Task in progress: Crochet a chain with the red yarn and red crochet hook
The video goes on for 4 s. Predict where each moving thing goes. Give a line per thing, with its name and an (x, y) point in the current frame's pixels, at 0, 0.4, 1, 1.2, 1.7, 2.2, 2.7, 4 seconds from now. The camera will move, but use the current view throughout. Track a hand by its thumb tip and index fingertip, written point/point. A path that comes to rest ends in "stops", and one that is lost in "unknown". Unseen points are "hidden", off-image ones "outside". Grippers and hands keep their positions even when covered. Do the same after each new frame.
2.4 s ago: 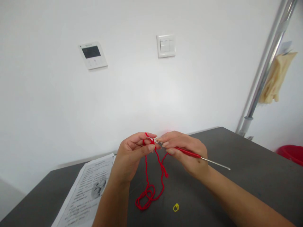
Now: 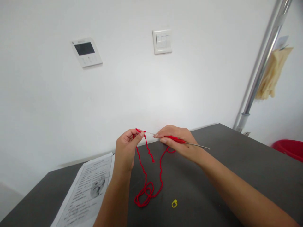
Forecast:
red-handled crochet hook: (175, 139) (174, 140) (174, 139) (175, 138) (177, 137) (175, 140) (177, 139) (167, 158)
right hand: (159, 140)/(154, 140) (158, 140)/(152, 140) (158, 138)/(153, 139) (159, 136)/(154, 138) (161, 132)/(156, 136) (159, 137)/(153, 139) (160, 135)/(155, 140) (174, 199)/(169, 190)

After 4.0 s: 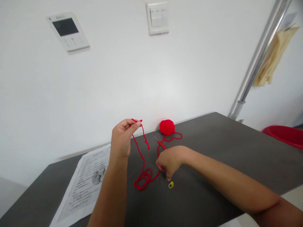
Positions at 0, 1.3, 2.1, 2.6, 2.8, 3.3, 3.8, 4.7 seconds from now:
red yarn strand: (140, 122) (142, 121) (146, 120) (151, 122) stops
yellow stitch marker: (171, 185) (152, 124) (153, 120) (155, 121) stops
left hand: (141, 122)/(138, 123) (144, 121)/(141, 120) (149, 122)/(145, 120) (153, 124)/(151, 123) stops
right hand: (170, 181)/(165, 174) (151, 126)/(151, 125) (149, 122)/(153, 122) (151, 123)/(155, 122) (150, 123)/(155, 122) (150, 125)/(156, 124) (151, 125)/(156, 125) (153, 124)/(157, 125)

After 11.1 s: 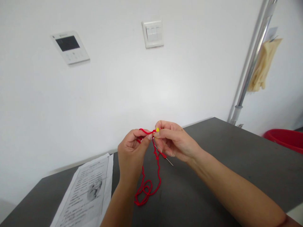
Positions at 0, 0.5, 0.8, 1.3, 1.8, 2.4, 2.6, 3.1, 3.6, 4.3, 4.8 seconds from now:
red-handled crochet hook: (163, 155) (163, 155) (163, 155) (163, 155) (163, 155) (163, 155) (163, 155) (163, 155) (162, 154) (155, 128) (178, 130)
red yarn strand: (152, 132) (150, 132) (149, 133) (149, 139) (152, 135) (150, 136) (150, 135) (146, 131) (137, 128) (136, 127) (138, 127)
yellow stitch marker: (157, 130) (155, 131) (151, 133) (151, 135) (153, 132) (152, 134) (152, 132) (145, 131) (137, 128) (136, 128) (139, 128)
left hand: (151, 134)/(149, 133) (149, 133)/(146, 133) (148, 133)/(144, 132) (147, 139)/(147, 141) (149, 137)/(151, 139) (148, 136)/(147, 138) (148, 135)/(148, 134) (147, 133)/(143, 132) (137, 130)/(134, 129) (137, 129)/(133, 128) (140, 129)/(136, 128)
right hand: (154, 133)/(158, 134) (151, 132)/(155, 133) (150, 132)/(152, 134) (148, 133)/(152, 133) (150, 132)/(154, 130) (149, 133)/(153, 132) (150, 132)/(153, 130) (152, 128)/(152, 130) (156, 154)/(156, 149) (155, 130)/(149, 126) (171, 115)/(166, 131)

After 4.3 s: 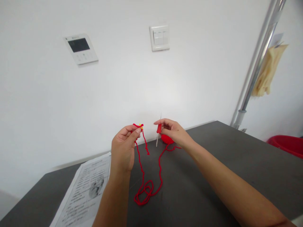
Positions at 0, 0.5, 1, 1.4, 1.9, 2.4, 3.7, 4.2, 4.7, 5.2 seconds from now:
red-handled crochet hook: (159, 129) (186, 129) (177, 134) (187, 128) (186, 135) (181, 135) (177, 146) (179, 145) (181, 143) (178, 141)
red yarn strand: (141, 127) (144, 127) (149, 131) (145, 128) (146, 129) (146, 128) (150, 139) (150, 138) stops
yellow stitch marker: (142, 127) (144, 127) (150, 132) (145, 128) (146, 128) (146, 128) (151, 139) (151, 138) stops
left hand: (142, 128)/(138, 127) (146, 129)/(141, 127) (151, 132)/(146, 129) (145, 129)/(141, 124) (146, 129)/(141, 123) (147, 129)/(141, 122) (151, 139)/(146, 117) (151, 138)/(145, 117) (152, 137)/(144, 118) (150, 137)/(143, 119)
right hand: (159, 130)/(153, 126) (177, 116)/(171, 131) (163, 124)/(155, 126) (193, 110)/(169, 127) (188, 124)/(167, 130) (172, 131)/(161, 127) (157, 144)/(156, 142) (158, 142)/(156, 143) (161, 141)/(159, 141) (161, 140)/(160, 140)

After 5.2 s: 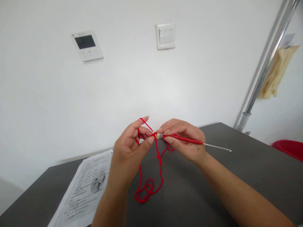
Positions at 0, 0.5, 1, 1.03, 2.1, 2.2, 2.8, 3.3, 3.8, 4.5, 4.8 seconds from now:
red-handled crochet hook: (186, 140) (183, 148) (182, 149) (182, 149) (184, 135) (183, 134) (190, 134) (188, 145) (181, 148) (182, 153) (182, 137)
yellow stitch marker: (156, 135) (154, 137) (152, 136) (152, 136) (152, 136) (152, 136) (155, 138) (153, 135) (152, 134) (152, 127) (151, 129)
left hand: (154, 136)/(148, 117) (152, 137)/(146, 118) (151, 136)/(145, 118) (151, 136)/(144, 119) (150, 137)/(144, 120) (150, 137)/(144, 121) (151, 138)/(147, 123) (149, 138)/(147, 123) (150, 138)/(148, 123) (155, 130)/(146, 122) (155, 132)/(145, 120)
right hand: (165, 139)/(165, 139) (161, 144)/(160, 144) (161, 144)/(158, 143) (161, 144)/(158, 144) (165, 139)/(166, 136) (167, 138)/(168, 135) (173, 139)/(175, 140) (166, 143)/(167, 147) (163, 145)/(161, 149) (160, 146)/(158, 146) (162, 138)/(162, 138)

